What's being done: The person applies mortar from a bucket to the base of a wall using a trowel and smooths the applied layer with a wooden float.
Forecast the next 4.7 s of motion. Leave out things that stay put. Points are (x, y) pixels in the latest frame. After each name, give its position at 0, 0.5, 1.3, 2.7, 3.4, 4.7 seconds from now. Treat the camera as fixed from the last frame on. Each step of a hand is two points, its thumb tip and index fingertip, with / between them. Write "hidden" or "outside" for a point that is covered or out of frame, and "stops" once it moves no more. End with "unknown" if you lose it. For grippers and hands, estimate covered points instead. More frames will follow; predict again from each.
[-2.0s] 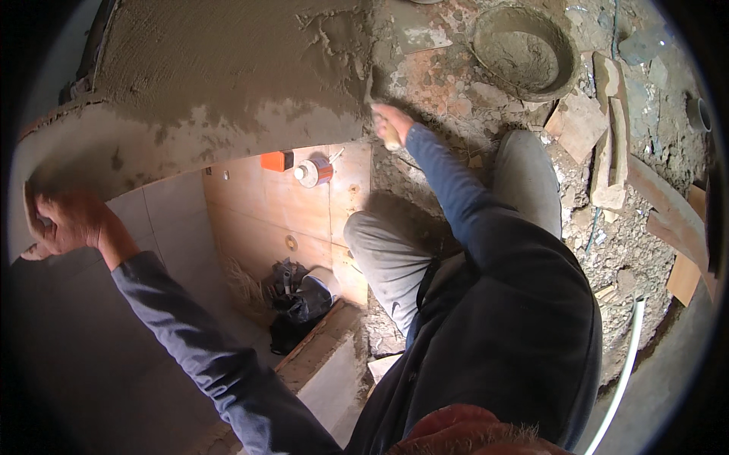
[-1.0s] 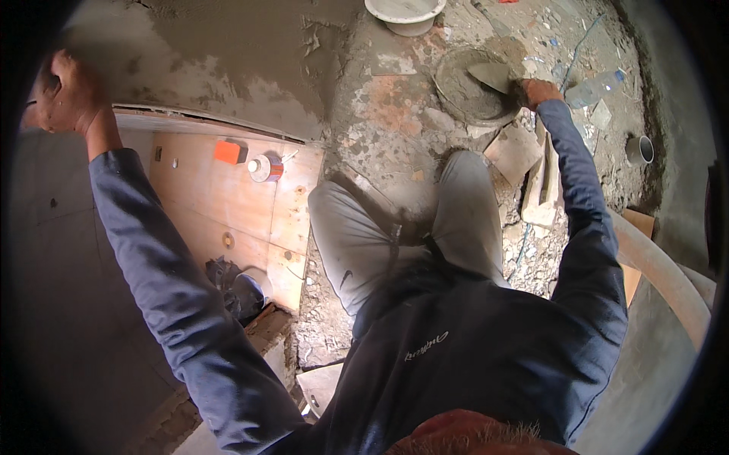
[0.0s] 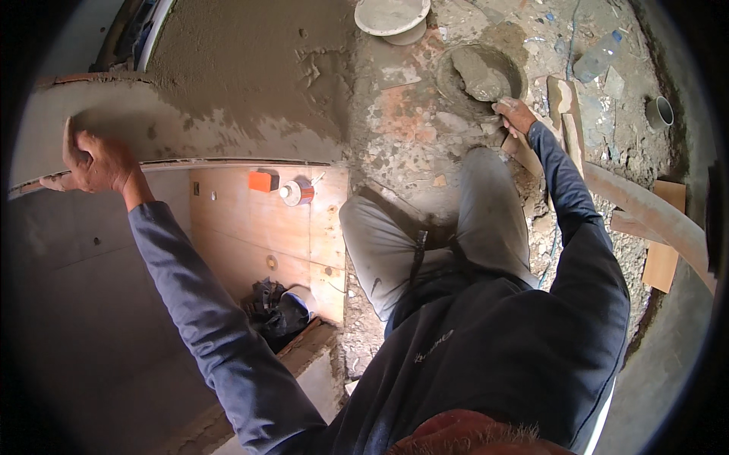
steel trowel with wooden handle: (490, 91) (394, 55) (323, 59) (315, 101) (387, 79) (488, 108)
right hand: (492, 104)/(498, 111) (395, 83)/(391, 82) (305, 76)/(316, 72) (288, 115)/(299, 114) (371, 94)/(376, 87) (560, 138)/(571, 139)

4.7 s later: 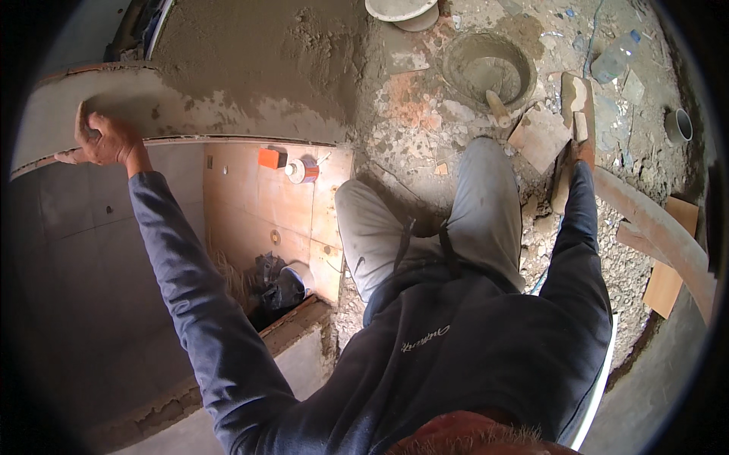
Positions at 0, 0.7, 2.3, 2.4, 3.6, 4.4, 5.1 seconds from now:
long wooden float: (575, 134) (347, 56) (319, 58) (322, 64) (315, 100) (346, 89) (315, 7)
left hand: (91, 115)/(87, 105) (90, 115)/(86, 102) (83, 124)/(83, 106) (83, 124)/(84, 105) (84, 123)/(83, 110) (78, 128)/(78, 117) (76, 143)/(76, 131)
right hand: (572, 138)/(584, 141) (373, 49)/(380, 44) (326, 46)/(339, 49) (327, 53)/(340, 56) (319, 99)/(330, 100) (353, 75)/(356, 85) outside

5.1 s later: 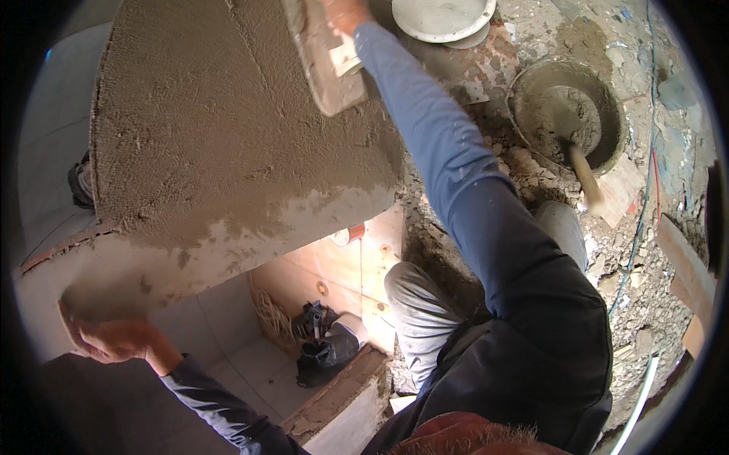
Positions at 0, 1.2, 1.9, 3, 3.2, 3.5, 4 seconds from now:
long wooden float: (328, 48) (393, 124) (277, 149) (386, 110) (361, 117) (237, 163) (330, 151)
left hand: (76, 326)/(69, 306) (72, 321)/(63, 302) (77, 316)/(67, 290) (77, 323)/(64, 297) (77, 317)/(65, 292) (77, 315)/(66, 286) (75, 321)/(63, 293)
right hand: outside (400, 105)/(404, 117) (271, 125)/(292, 129) (391, 81)/(396, 95) (371, 92)/(377, 103) (228, 155)/(254, 138) (326, 141)/(348, 131)

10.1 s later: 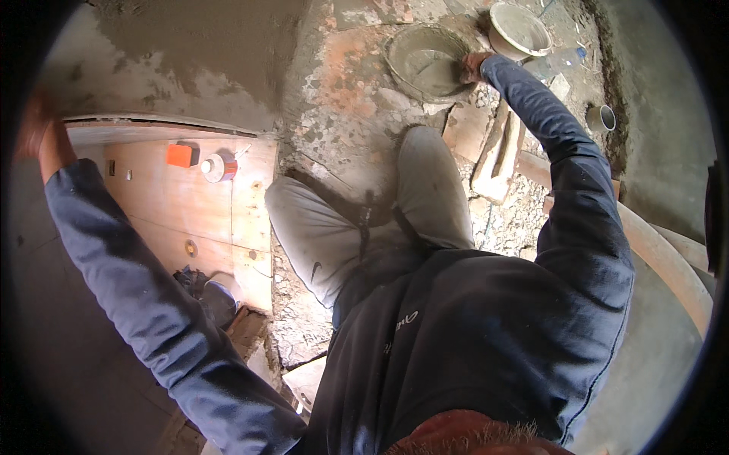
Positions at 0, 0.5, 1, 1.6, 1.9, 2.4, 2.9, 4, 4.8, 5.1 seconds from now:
steel trowel with wooden handle: (458, 73) (440, 83) (385, 92) (313, 74) (328, 85) (283, 108) (368, 89) (419, 72) (313, 32) (329, 32)
right hand: (462, 79)/(466, 75) (451, 87)/(457, 99) (396, 99)/(386, 102) (297, 97)/(304, 95) (334, 93)/(325, 95) (274, 114)/(277, 117) (373, 108)/(369, 105) (422, 87)/(419, 89) (296, 57)/(304, 53) (330, 43)/(323, 47)

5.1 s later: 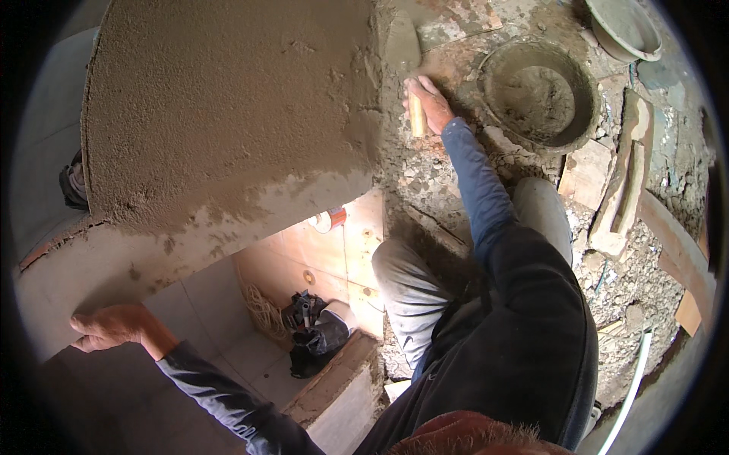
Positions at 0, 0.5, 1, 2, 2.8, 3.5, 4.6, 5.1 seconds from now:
steel trowel with wooden handle: (407, 66) (376, 88) (377, 127) (412, 129) (404, 119) (378, 165) (387, 192) (384, 184)
left hand: (71, 317)/(69, 328) (72, 317)/(67, 326) (71, 316)/(64, 327) (74, 299)/(66, 315) (75, 296)/(67, 315) (69, 310)/(68, 303) (72, 299)/(67, 304) (73, 294)/(66, 312)
right hand: (411, 81)/(406, 84) (375, 99)/(376, 102) (373, 133)/(380, 127) (418, 156)/(415, 141) (400, 163)/(410, 142) (371, 180)/(378, 169) (379, 196)/(383, 197) (380, 208)/(388, 198)

